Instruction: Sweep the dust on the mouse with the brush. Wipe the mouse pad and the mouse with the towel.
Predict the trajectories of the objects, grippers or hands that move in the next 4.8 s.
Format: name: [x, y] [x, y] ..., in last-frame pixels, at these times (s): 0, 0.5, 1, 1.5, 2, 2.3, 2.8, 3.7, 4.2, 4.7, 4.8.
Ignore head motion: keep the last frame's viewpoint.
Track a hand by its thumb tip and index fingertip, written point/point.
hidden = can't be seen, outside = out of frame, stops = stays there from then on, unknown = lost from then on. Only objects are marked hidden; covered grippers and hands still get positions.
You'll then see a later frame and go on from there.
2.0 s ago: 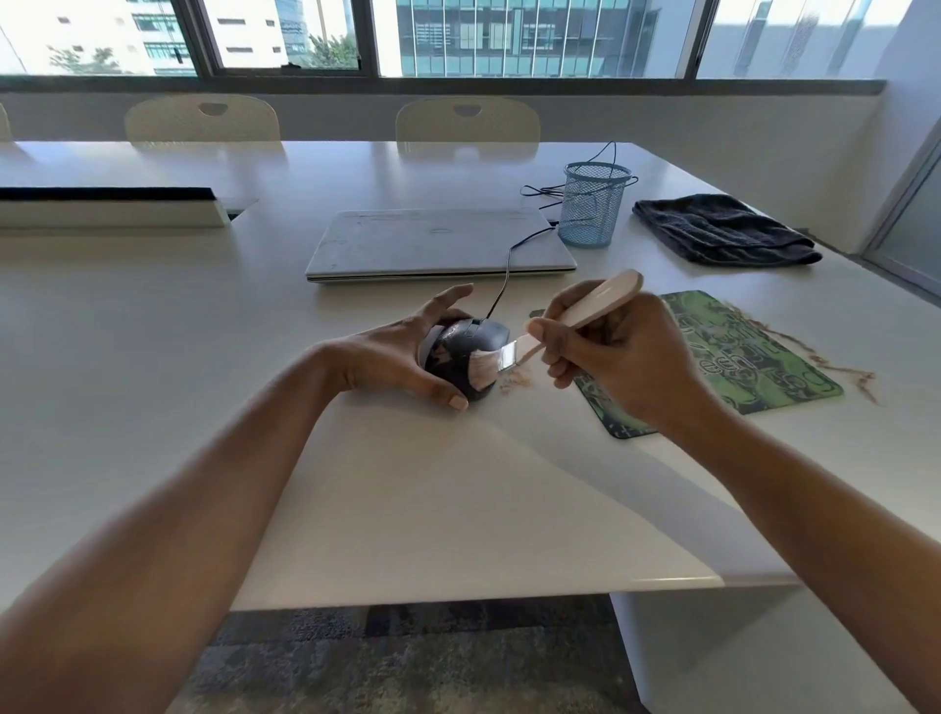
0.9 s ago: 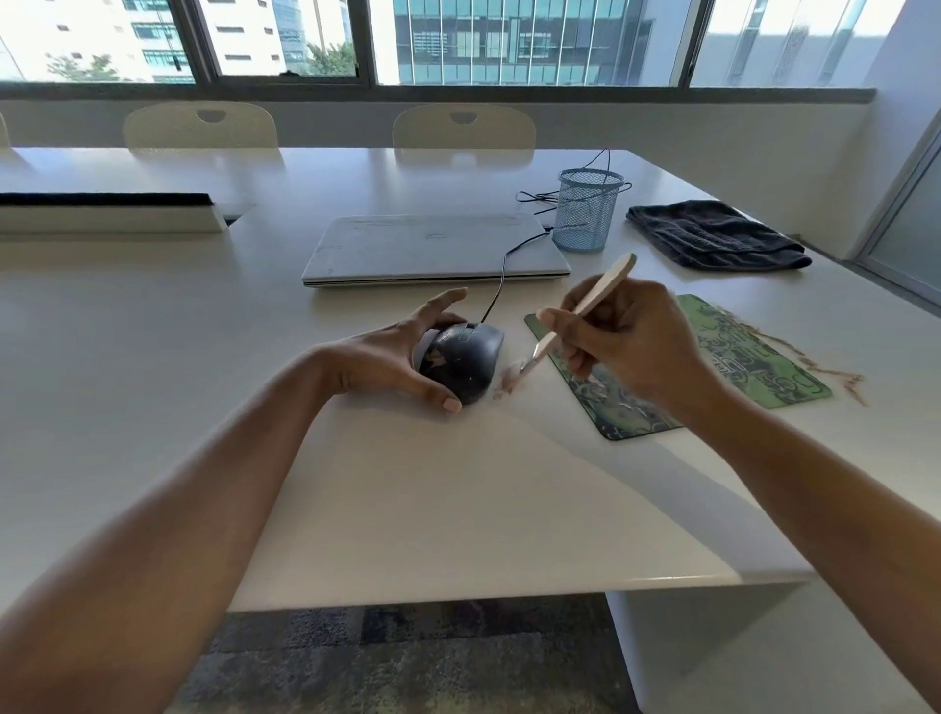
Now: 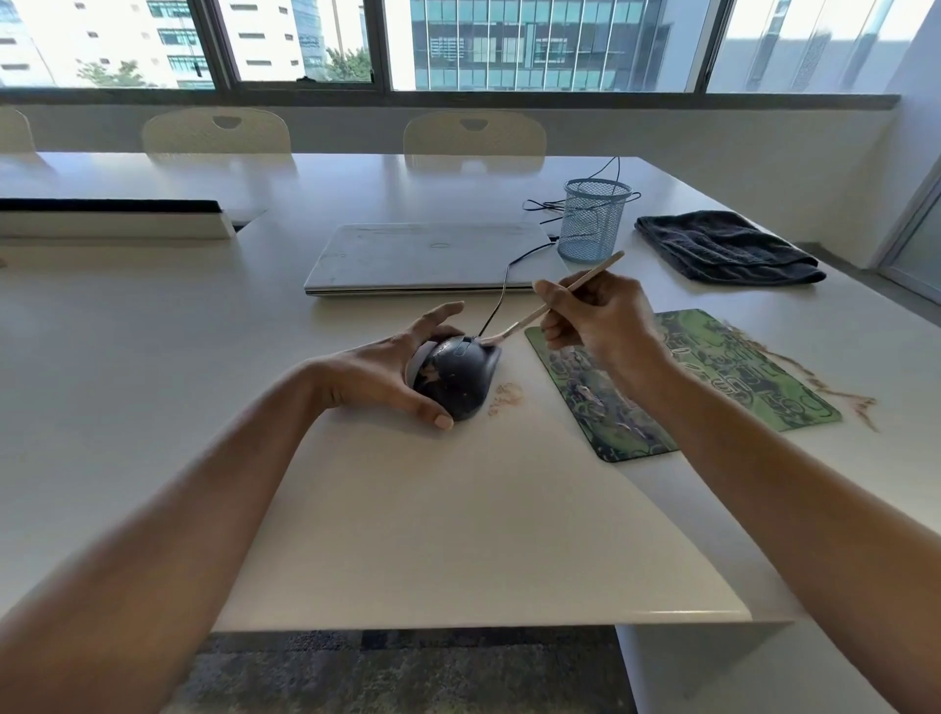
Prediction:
wooden-handled brush: [551, 302] [564, 302] [560, 308] [547, 343] [531, 386] [597, 371] [643, 285] [655, 146] [636, 149] [603, 193] [603, 193]
left hand: [448, 428]/[467, 311] [447, 431]/[468, 312] [447, 429]/[464, 311] [449, 428]/[465, 307] [447, 430]/[466, 308] [451, 425]/[474, 302] [487, 332]/[490, 296] [637, 289]/[602, 304] [639, 294]/[598, 315] stops
right hand: [536, 284]/[545, 300] [547, 281]/[552, 303] [539, 288]/[543, 306] [521, 335]/[532, 342] [508, 391]/[514, 383] [569, 376]/[578, 361] [633, 294]/[620, 276] [639, 154]/[658, 141] [626, 155]/[637, 152] [659, 180]/[659, 180] [677, 204]/[672, 205]

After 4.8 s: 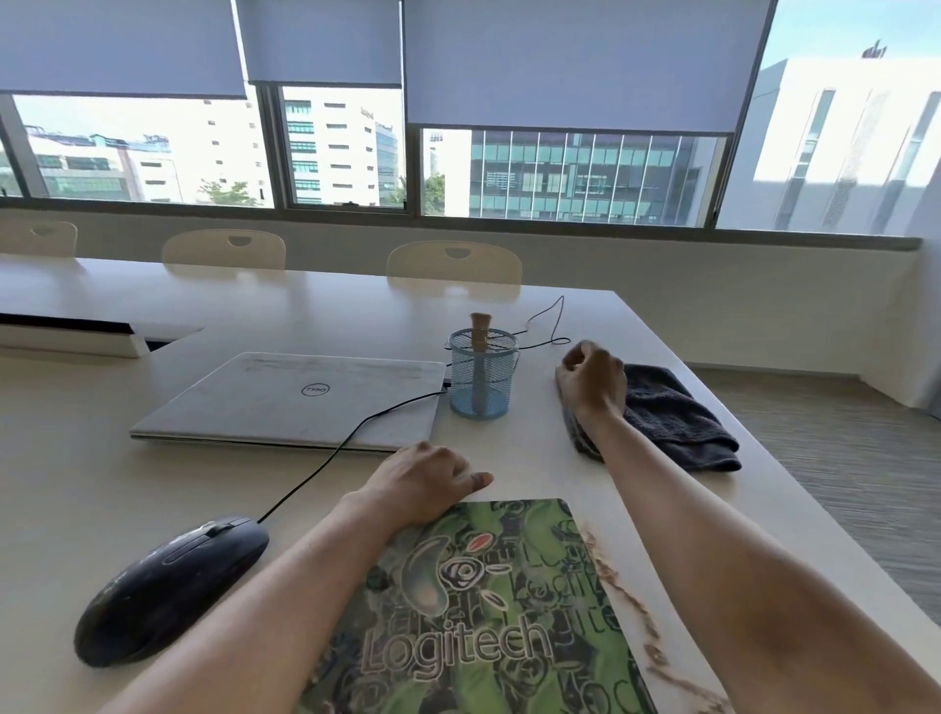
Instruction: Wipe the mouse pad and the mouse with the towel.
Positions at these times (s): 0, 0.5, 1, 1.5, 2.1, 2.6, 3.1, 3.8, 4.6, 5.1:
dark gray towel: [665, 418] [625, 438] [618, 437] [595, 378] [518, 439] [474, 468] [493, 459] [484, 524] [508, 567] [532, 597]
left hand: [490, 469]/[451, 486] [491, 472]/[462, 473] [491, 465]/[461, 487] [510, 411]/[503, 430] [441, 398]/[444, 392] [340, 334]/[433, 396] [351, 388]/[350, 422] [376, 434]/[355, 422] [292, 501]/[359, 494] [278, 496]/[344, 500]
right hand: [568, 364]/[564, 365] [571, 404]/[590, 418] [611, 421]/[658, 414] [585, 340]/[613, 304] [505, 391]/[544, 355] [377, 416]/[426, 373] [444, 429]/[425, 417] [318, 485]/[367, 407] [400, 510]/[391, 460] [411, 526]/[363, 525]

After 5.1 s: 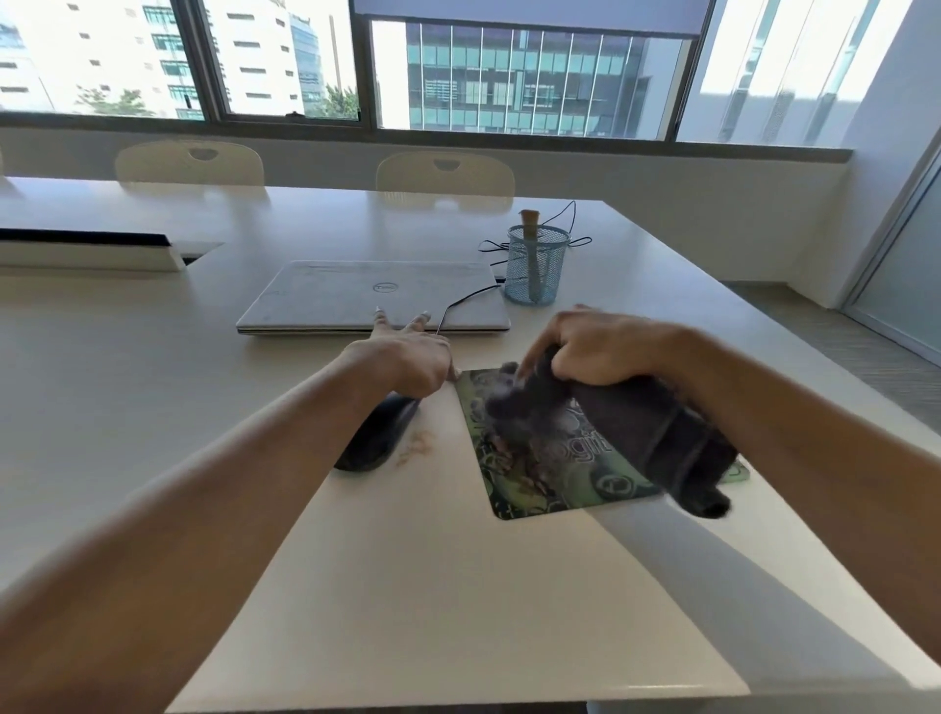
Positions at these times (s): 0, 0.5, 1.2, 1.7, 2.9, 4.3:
dark gray towel: [625, 420] [635, 434] [584, 443] [656, 452] [637, 465] [618, 442]
left hand: [412, 363]/[454, 369] [410, 357]/[451, 368] [438, 385]/[454, 377] [449, 387]/[453, 374] [478, 409]/[440, 382] [474, 415]/[448, 373]
right hand: [561, 359]/[508, 370] [573, 391]/[508, 424] [480, 402]/[464, 364] [536, 407]/[509, 402] [530, 397]/[503, 390] [569, 345]/[568, 339]

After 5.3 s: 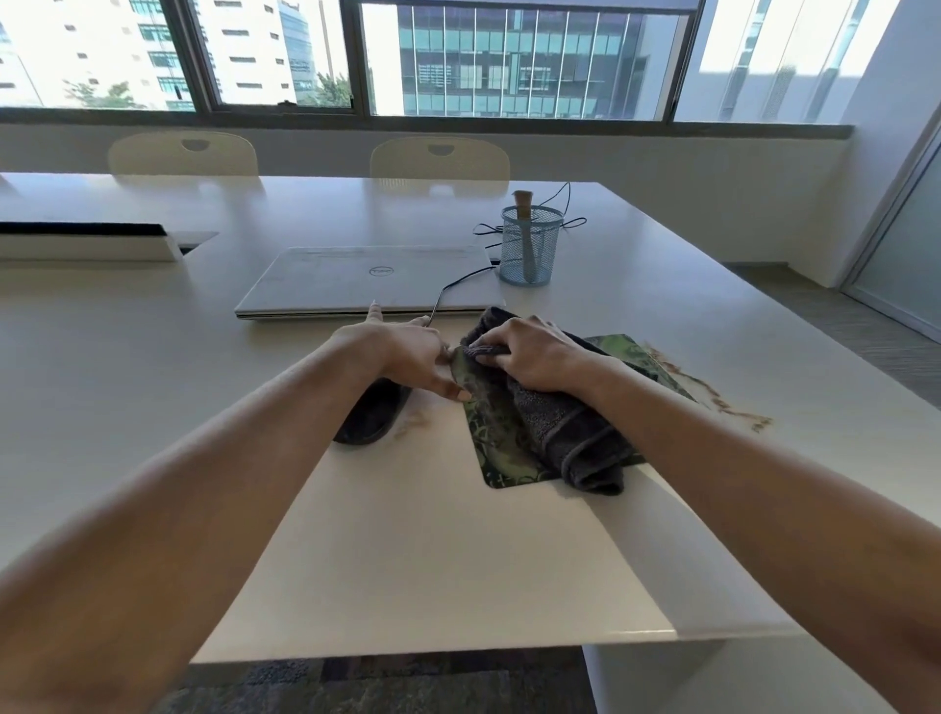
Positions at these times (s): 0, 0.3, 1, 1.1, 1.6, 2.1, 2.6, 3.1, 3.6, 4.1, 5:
dark gray towel: [559, 412] [562, 427] [545, 480] [556, 480] [600, 504] [686, 482] [684, 495] [551, 460] [559, 433] [628, 413] [542, 467]
left hand: [473, 397]/[452, 360] [472, 397]/[449, 366] [469, 397]/[431, 381] [469, 397]/[440, 364] [467, 398]/[441, 354] [467, 398]/[442, 357] [468, 398]/[446, 355] [475, 420]/[452, 376] [479, 424]/[444, 367] [485, 430]/[446, 360] [482, 423]/[444, 371]
right hand: [476, 357]/[463, 350] [479, 372]/[456, 364] [494, 383]/[478, 387] [507, 386]/[484, 388] [511, 398]/[470, 390] [574, 408]/[522, 410] [580, 386]/[551, 378] [498, 381]/[489, 358] [527, 343]/[513, 328] [618, 344]/[622, 336] [520, 371]/[522, 369]

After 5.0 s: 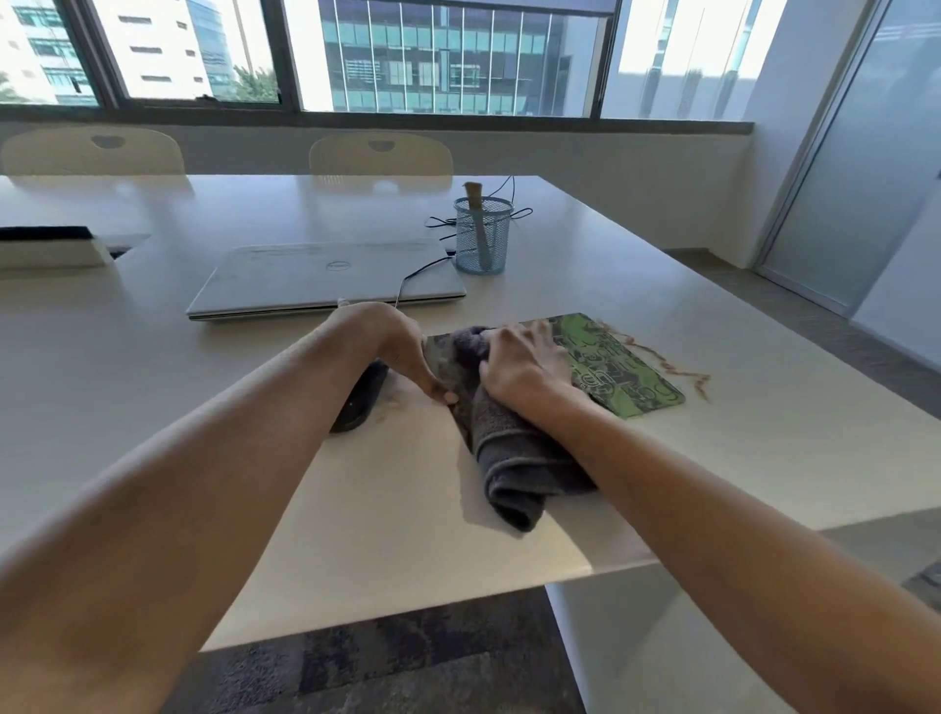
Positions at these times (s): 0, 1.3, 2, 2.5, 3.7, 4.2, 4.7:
dark gray towel: [515, 439] [538, 454] [545, 408] [536, 401] [497, 370] [438, 381] [419, 389]
left hand: [457, 402]/[412, 358] [461, 407]/[412, 352] [455, 403]/[414, 350] [448, 403]/[407, 341] [313, 445]/[314, 333] [337, 427]/[331, 295] [329, 380]/[312, 287]
right hand: [488, 351]/[489, 349] [488, 370]/[487, 353] [505, 338]/[510, 326] [469, 343]/[443, 333] [402, 302]/[367, 299] [348, 319]/[332, 330] [337, 291]/[321, 295]

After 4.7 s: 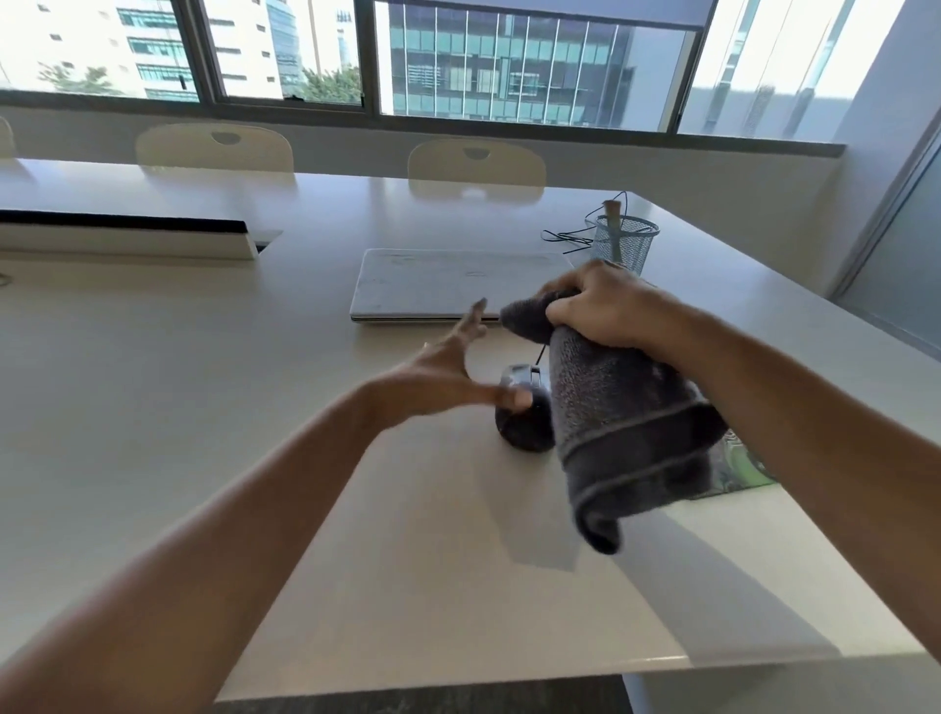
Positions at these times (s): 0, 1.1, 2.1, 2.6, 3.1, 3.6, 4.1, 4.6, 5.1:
dark gray towel: [620, 420] [443, 429] [410, 446] [407, 464] [384, 461] [360, 491] [374, 460] [355, 479] [374, 456]
left hand: [533, 401]/[491, 301] [512, 366]/[494, 321] [477, 380]/[506, 373] [514, 370]/[527, 351] [493, 376]/[515, 355] [488, 400]/[520, 373] [497, 370]/[519, 361] [492, 400]/[517, 361] [521, 363]/[526, 358]
right hand: [541, 311]/[516, 312] [508, 299]/[495, 324] [521, 433]/[544, 388] [520, 427]/[528, 372] [520, 434]/[525, 379] [520, 433]/[524, 370] [520, 434]/[519, 376] [521, 433]/[521, 363] [519, 434]/[517, 376]

